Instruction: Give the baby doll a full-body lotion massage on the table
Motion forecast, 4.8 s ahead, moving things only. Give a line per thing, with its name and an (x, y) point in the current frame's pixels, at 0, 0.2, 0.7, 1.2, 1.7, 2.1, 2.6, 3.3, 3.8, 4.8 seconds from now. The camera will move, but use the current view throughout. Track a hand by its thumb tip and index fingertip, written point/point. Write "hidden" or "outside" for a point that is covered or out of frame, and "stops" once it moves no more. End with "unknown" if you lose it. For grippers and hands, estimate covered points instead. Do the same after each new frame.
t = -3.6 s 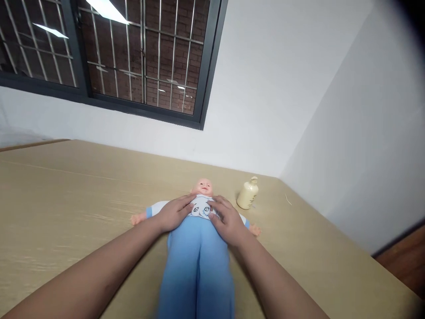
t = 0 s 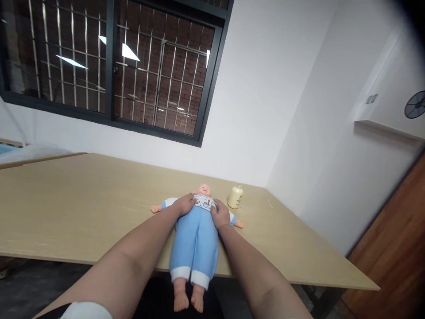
baby doll in blue and white outfit: (200, 216) (199, 216) (199, 215) (201, 215) (200, 213) (200, 214) (199, 213) (200, 215) (200, 214) (198, 204)
left hand: (198, 199)/(196, 195) (196, 199)/(195, 195) (195, 200)/(194, 196) (199, 211)/(206, 201) (198, 201)/(201, 194) (196, 199)/(198, 195) (196, 201)/(199, 196) (191, 199)/(196, 194) (179, 203)/(187, 200) (170, 192)/(169, 193)
right hand: (214, 206)/(214, 200) (206, 208)/(202, 200) (202, 206)/(198, 200) (211, 205)/(208, 198) (210, 206)/(209, 197) (209, 209)/(207, 199) (200, 219)/(197, 200) (218, 210)/(214, 200) (226, 217)/(228, 215) (231, 204)/(231, 207)

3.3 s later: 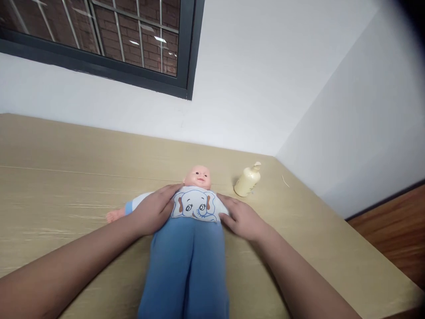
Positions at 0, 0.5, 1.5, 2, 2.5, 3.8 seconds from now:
baby doll in blue and white outfit: (193, 229) (192, 222) (188, 203) stops
left hand: (175, 201)/(185, 187) (152, 212)/(170, 200) (136, 188)/(138, 186) unknown
right hand: (223, 216)/(215, 196) (234, 218)/(237, 213) (241, 199)/(240, 200) (246, 194)/(245, 199) (244, 203)/(244, 202) (247, 196)/(243, 194)

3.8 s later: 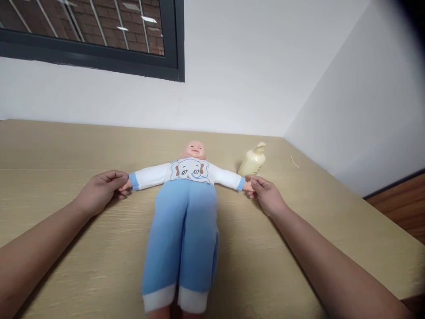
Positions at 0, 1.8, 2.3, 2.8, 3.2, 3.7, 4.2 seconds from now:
left hand: (132, 178)/(131, 182) (135, 179)/(128, 186) (135, 185)/(137, 180) (134, 179)/(135, 183) (134, 189)/(136, 180) (134, 182)/(132, 187) (133, 178)/(132, 180)
right hand: (250, 180)/(246, 179) (249, 181)/(247, 189) (248, 190)/(245, 185) (250, 181)/(247, 187) (250, 191)/(245, 184) (246, 182)/(245, 182) (246, 191)/(244, 181)

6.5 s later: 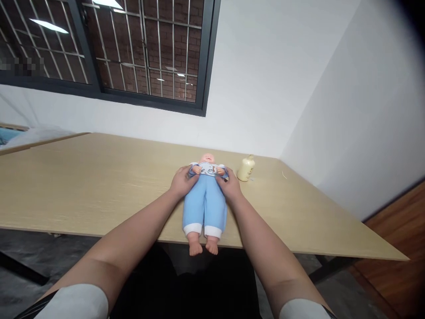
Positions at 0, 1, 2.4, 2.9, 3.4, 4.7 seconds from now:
right hand: (218, 177)/(224, 168) (230, 170)/(226, 166) (214, 174)/(213, 169) (231, 170)/(228, 166) unknown

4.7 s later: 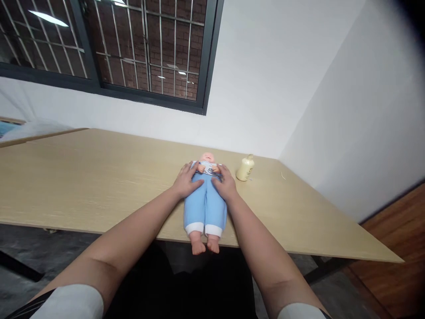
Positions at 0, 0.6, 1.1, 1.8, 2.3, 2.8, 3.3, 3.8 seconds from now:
baby doll in blue and white outfit: (207, 185) (206, 185) (206, 185) (206, 186) (206, 185) (206, 184) (206, 182) (209, 177)
left hand: (203, 180)/(198, 162) (200, 179)/(193, 160) (192, 173)/(181, 156) (198, 179)/(194, 160) (176, 168)/(172, 167) (182, 166)/(181, 165) (183, 202)/(190, 183) (200, 191)/(209, 176)
right hand: (214, 179)/(218, 165) (214, 179)/(221, 163) (226, 173)/(235, 164) (212, 179)/(220, 164) (240, 176)/(242, 174) (230, 171)/(233, 171) (232, 170)/(232, 172) (225, 174)/(232, 162)

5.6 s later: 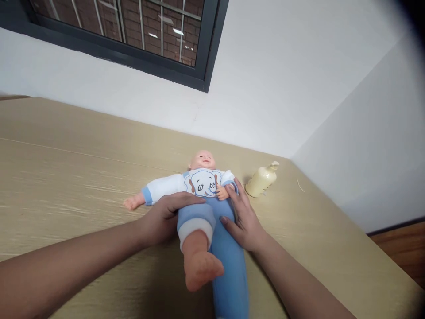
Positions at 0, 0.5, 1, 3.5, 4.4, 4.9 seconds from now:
left hand: (195, 215)/(205, 203) (186, 254)/(210, 227) (193, 220)/(205, 204) (192, 227)/(205, 203) (189, 254)/(208, 212) (191, 222)/(204, 206)
right hand: (223, 217)/(229, 186) (257, 188)/(253, 184) unknown

